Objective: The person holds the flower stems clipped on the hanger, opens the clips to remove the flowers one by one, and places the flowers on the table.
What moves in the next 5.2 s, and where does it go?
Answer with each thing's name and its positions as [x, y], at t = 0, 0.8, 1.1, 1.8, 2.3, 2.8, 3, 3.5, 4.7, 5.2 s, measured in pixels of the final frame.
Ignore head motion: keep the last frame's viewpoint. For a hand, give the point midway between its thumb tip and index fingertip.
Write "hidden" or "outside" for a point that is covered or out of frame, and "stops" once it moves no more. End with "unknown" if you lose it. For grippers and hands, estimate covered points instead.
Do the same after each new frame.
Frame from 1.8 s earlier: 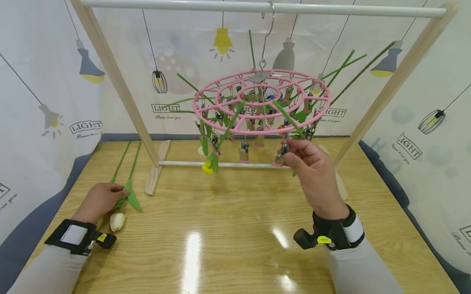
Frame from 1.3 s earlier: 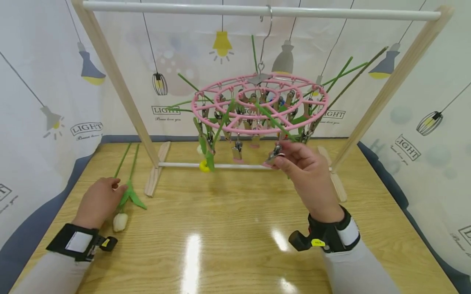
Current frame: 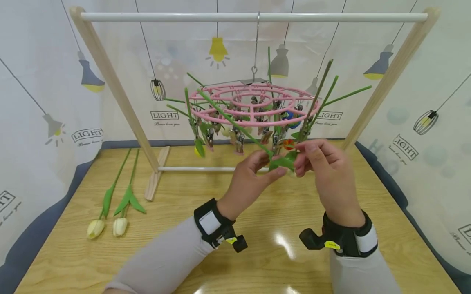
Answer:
white tulip: [252, 139] [250, 143] [252, 143] [254, 144] [254, 143] [254, 144] [253, 146] [246, 148] [143, 142] [126, 145]
left hand: [279, 163] [278, 165] [278, 170] [280, 169] [280, 173] [279, 173] [277, 175] [266, 177] [182, 170] [151, 170]
right hand: [298, 148] [285, 148] [277, 148] [276, 152] [278, 153] [281, 154] [280, 153] [277, 150] stops

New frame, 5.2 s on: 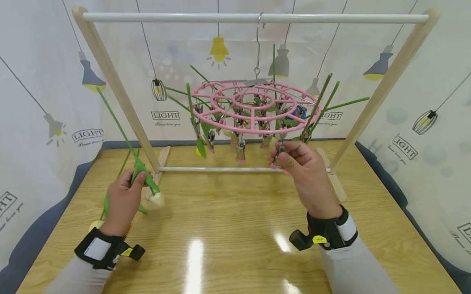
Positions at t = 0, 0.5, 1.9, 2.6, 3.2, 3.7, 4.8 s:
white tulip: [128, 145] [142, 175] [147, 182] [148, 192] stops
pink rose: [308, 123] [308, 123] [308, 123] [308, 123] [284, 133] [276, 135] [274, 138]
left hand: [152, 170] [149, 177] [155, 182] [248, 175] [289, 158] [285, 161] [283, 169]
right hand: [278, 151] [278, 151] [272, 151] [299, 152] [301, 143] [299, 144] [280, 147]

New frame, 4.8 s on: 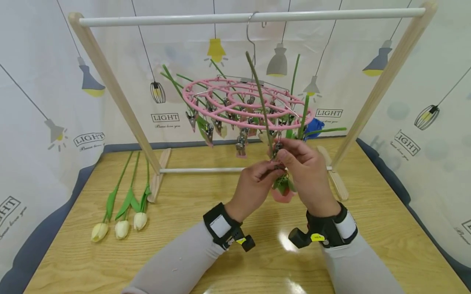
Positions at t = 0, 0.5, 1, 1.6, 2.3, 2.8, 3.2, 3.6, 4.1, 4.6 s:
pink rose: [269, 137] [270, 137] [273, 139] [273, 141] [267, 147] [264, 152] [246, 152] [222, 150] [172, 149] [158, 162]
left hand: [282, 168] [281, 169] [282, 171] [279, 174] [277, 187] [273, 187] [260, 187] [239, 181] [199, 176] [174, 175]
right hand: [277, 146] [278, 149] [280, 151] [278, 153] [280, 155] [275, 151] stops

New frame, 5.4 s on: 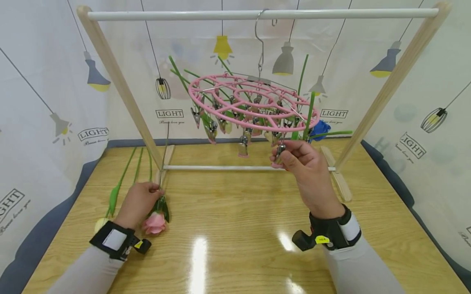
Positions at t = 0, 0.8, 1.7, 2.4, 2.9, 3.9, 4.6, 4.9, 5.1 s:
pink rose: [162, 181] [159, 190] [160, 198] stops
red-orange tulip: [306, 132] [306, 132] [306, 132] [309, 142] [304, 146] [284, 148] [278, 152] [281, 151] [284, 152]
left hand: [168, 187] [165, 195] [239, 174] [305, 159] [302, 163] [287, 169] stops
right hand: [280, 149] [277, 150] [284, 159] [318, 147] [315, 149] [286, 150] [284, 154] [287, 154] [289, 154]

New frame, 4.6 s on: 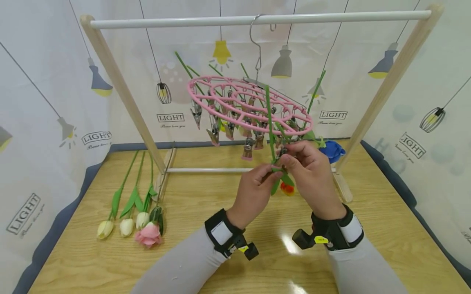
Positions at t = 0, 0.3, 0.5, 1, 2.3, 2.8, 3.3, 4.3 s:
red-orange tulip: [272, 150] [275, 150] [277, 150] [261, 155] [190, 154] [175, 154] [176, 179] [169, 189]
left hand: [282, 172] [283, 172] [284, 172] [271, 176] [212, 168] [185, 168] [182, 182] [173, 185]

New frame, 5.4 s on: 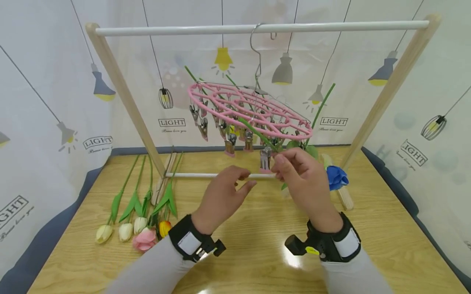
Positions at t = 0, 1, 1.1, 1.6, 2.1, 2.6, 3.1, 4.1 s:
light blue tulip: [272, 147] [285, 155] [284, 155] [272, 158] [251, 162] [242, 161] [235, 161] [235, 164]
left hand: [253, 177] [302, 166] [300, 167] [292, 166] [272, 179] [268, 185] [265, 185] [260, 188]
right hand: [275, 158] [320, 143] [318, 143] [294, 150] [268, 160] [265, 164] [262, 167] [266, 168]

